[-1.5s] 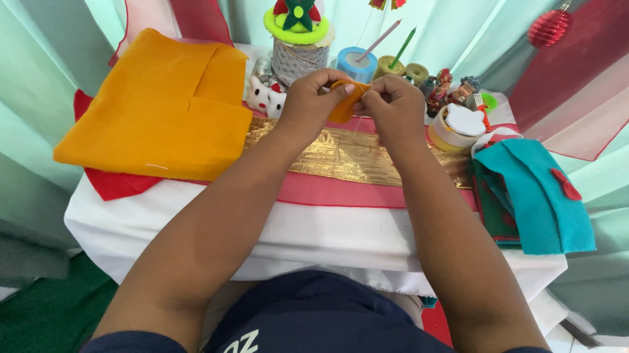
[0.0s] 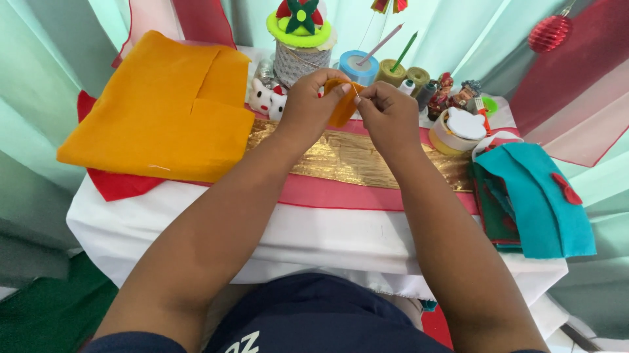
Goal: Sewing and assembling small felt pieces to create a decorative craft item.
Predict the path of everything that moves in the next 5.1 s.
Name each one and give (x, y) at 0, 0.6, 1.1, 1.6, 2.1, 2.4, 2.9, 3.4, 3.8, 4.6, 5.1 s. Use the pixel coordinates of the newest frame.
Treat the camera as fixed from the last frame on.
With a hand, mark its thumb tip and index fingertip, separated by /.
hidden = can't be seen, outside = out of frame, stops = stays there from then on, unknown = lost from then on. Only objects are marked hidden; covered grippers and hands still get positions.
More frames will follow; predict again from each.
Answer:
small orange felt piece: (341, 103) (344, 101) (341, 105) (346, 105) (350, 106) (346, 107) (352, 112) (343, 95) (357, 117) (361, 123) (361, 126)
sewing needle with white thread: (356, 91) (357, 93) (348, 94) (381, 75) (363, 90) (362, 94) (368, 94) (355, 101) (373, 91) (421, 70) (441, 66)
left hand: (346, 86)/(350, 81) (356, 93)/(356, 86) (353, 86)/(355, 80) (349, 85)/(354, 83) (353, 90)/(357, 84) (353, 89)/(358, 83) (356, 94)/(362, 87) (341, 75)/(346, 71) (364, 99)/(368, 99) (368, 104)/(373, 106) (368, 108)/(375, 109)
right hand: (362, 96)/(355, 97) (363, 97)/(357, 98) (348, 96)/(350, 95) (387, 75)/(380, 88) (365, 91)/(360, 92) (362, 102)/(359, 99) (371, 98)/(373, 96) (353, 105)/(350, 110) (377, 80)/(373, 86) (435, 59)/(434, 62) (452, 58)/(449, 61)

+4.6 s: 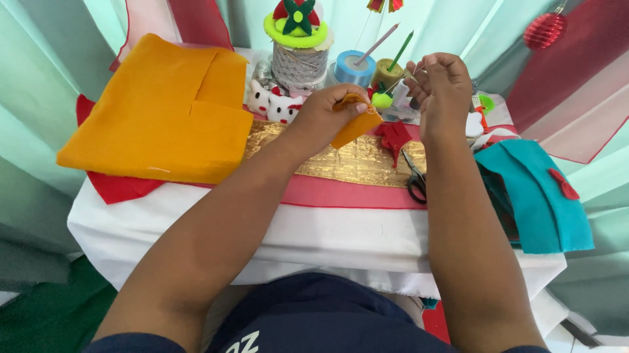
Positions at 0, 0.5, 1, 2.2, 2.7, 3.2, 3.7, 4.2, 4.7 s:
small orange felt piece: (358, 124) (358, 126) (359, 125) (354, 107) (352, 113) (354, 110) (352, 101) (350, 93) (344, 90)
sewing needle with white thread: (417, 70) (436, 65) (446, 64) (365, 109) (359, 112) (364, 104) (371, 94) (366, 102) (389, 93)
left hand: (364, 104)/(370, 106) (365, 108)/(371, 109) (363, 108)/(369, 114) (358, 102)/(361, 99) (358, 110)/(362, 109) (362, 108)/(364, 102) (358, 101)/(360, 97) (352, 93)/(353, 89) (346, 89)/(348, 86)
right hand: (430, 59)/(429, 62) (447, 58)/(444, 60) (455, 63)/(449, 64) (364, 115)/(360, 109) (364, 118)/(360, 116) (365, 110)/(363, 108) (378, 89)/(370, 92) (371, 109)/(372, 100) (396, 90)/(391, 91)

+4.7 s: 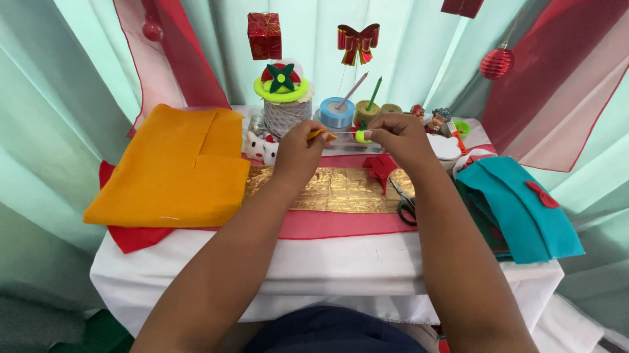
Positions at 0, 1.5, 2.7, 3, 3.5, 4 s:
small orange felt piece: (323, 135) (321, 131) (320, 135) (314, 130) (320, 130) (343, 148)
sewing needle with white thread: (362, 133) (331, 138) (333, 137) (326, 139) (328, 138) (348, 134)
left hand: (325, 134)/(326, 131) (325, 127)/(325, 126) (329, 133)/(328, 129) (320, 126)/(322, 126) (324, 128)/(325, 130) (340, 139)/(340, 138)
right hand: (367, 131)/(363, 132) (337, 145)/(331, 144) (334, 141)/(332, 139) (328, 149)/(325, 137) (326, 153)/(335, 143) (354, 121)/(349, 124)

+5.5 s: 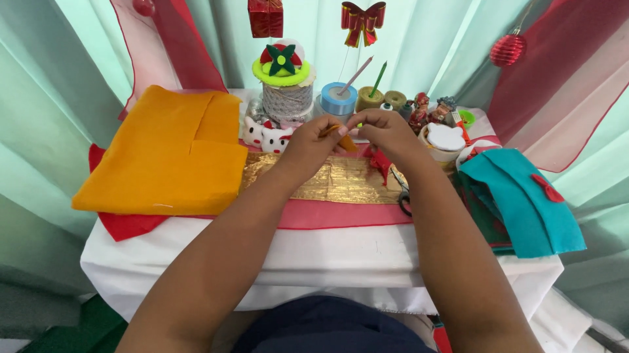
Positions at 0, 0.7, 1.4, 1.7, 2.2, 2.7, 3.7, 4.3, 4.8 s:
small orange felt piece: (345, 140) (345, 134) (321, 114) (331, 120) (331, 118) (327, 115) (322, 117) (324, 117) (341, 123)
sewing needle with white thread: (347, 127) (368, 113) (336, 120) (342, 116) (344, 118) (342, 113) (336, 118) (338, 121) (360, 110)
left hand: (346, 130)/(348, 131) (343, 122)/(345, 123) (328, 112)/(330, 111) (334, 114)/(334, 111) (332, 112)/(332, 109) (328, 111)/(329, 108) (330, 111)/(329, 108) (335, 116)/(335, 113) (336, 120)/(338, 114)
right hand: (353, 130)/(342, 124) (374, 112)/(368, 113) (341, 125)/(330, 123) (344, 120)/(342, 116) (345, 118)/(342, 117) (348, 109)/(341, 117) (342, 129)/(330, 128) (341, 127)/(331, 127) (366, 104)/(358, 105)

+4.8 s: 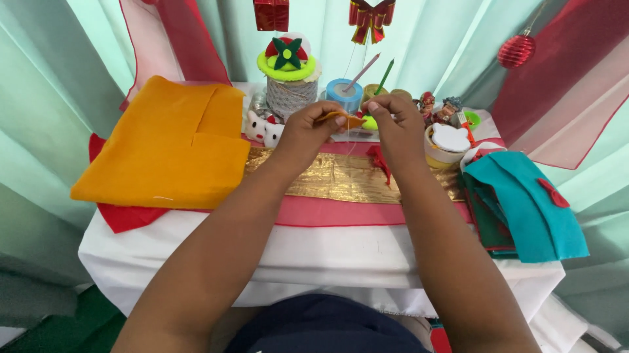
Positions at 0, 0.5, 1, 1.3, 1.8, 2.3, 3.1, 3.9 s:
small orange felt piece: (347, 121) (351, 128) (353, 132) (351, 131) (350, 133) (336, 116) (349, 139) (349, 157)
sewing needle with white thread: (367, 108) (366, 108) (393, 99) (393, 98) (360, 128) (352, 121) (455, 77) (467, 81)
left hand: (342, 118)/(344, 111) (347, 124)/(350, 118) (350, 126)/(353, 120) (348, 124)/(351, 118) (348, 125)/(351, 119) (336, 114)/(340, 107) (350, 132)/(354, 133) (355, 149)/(360, 150)
right hand: (374, 101)/(365, 103) (374, 100)/(368, 100) (407, 90)/(409, 93) (404, 93)/(398, 93) (363, 132)/(358, 131) (367, 131)/(357, 126) (461, 76)/(463, 67) (472, 82)/(472, 71)

